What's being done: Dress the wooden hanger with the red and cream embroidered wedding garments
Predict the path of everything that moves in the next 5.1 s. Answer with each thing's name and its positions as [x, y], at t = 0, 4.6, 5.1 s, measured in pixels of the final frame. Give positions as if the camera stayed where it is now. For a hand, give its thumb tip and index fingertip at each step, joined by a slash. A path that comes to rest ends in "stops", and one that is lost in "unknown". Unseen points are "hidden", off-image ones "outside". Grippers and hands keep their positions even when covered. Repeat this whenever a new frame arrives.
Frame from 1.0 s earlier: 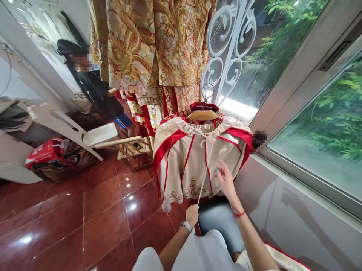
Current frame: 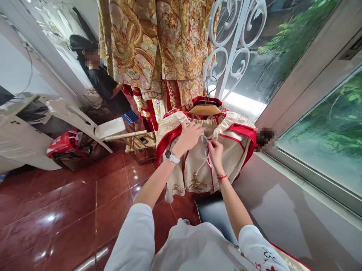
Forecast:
cream skirt with red trim: [204, 154] hidden [228, 227]
light wooden hanger: [205, 110] hidden [237, 219]
red and gold embroidered jacket: [198, 102] [200, 137] [198, 140]
left hand: [199, 133]/[202, 135] [203, 130]/[201, 132] [196, 168]/[197, 170]

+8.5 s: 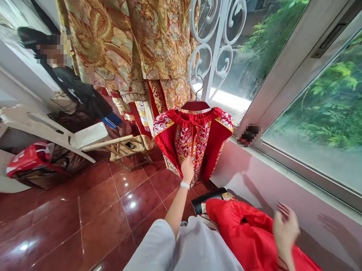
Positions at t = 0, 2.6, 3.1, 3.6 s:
red skirt with embroidered panels: [193, 142] [191, 149] [191, 154] [190, 161]
left hand: [191, 161]/[195, 162] [186, 158]/[189, 162] [195, 159]/[197, 154] [183, 160]/[188, 161]
right hand: [265, 201]/[267, 192] [195, 141]/[197, 146] [198, 148]/[201, 151] [200, 168]/[203, 170]

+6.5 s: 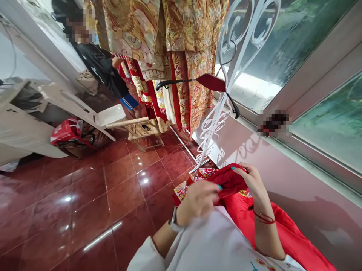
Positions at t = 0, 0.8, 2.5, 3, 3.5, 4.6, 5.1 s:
red skirt with embroidered panels: [218, 182] [222, 181] [206, 146] [211, 137] [212, 137] [227, 139] [228, 135]
dark red hanger with black arms: [211, 82] [211, 82] [211, 82] [211, 82] [211, 82] [222, 87] [227, 86]
right hand: [232, 167]/[236, 174] [248, 163]/[259, 174] [249, 111]/[257, 101] [261, 102]/[260, 100] [263, 100]/[261, 100] [278, 108]/[273, 111] [252, 90]/[242, 88]

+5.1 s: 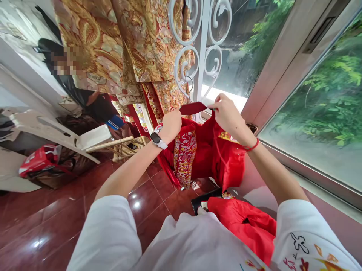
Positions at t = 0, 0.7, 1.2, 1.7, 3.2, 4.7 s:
red skirt with embroidered panels: [201, 152] [185, 148] [188, 146] [191, 152] [186, 149] [186, 147]
left hand: [176, 117]/[176, 115] [170, 134]/[166, 117] [185, 180]/[187, 172] [186, 178]/[185, 171] [185, 173]/[185, 168] [190, 180]/[192, 181]
right hand: [213, 111]/[205, 110] [196, 152]/[189, 138] [187, 166]/[185, 157] [186, 167]/[185, 162] [192, 173]/[187, 163] [190, 167]/[191, 171]

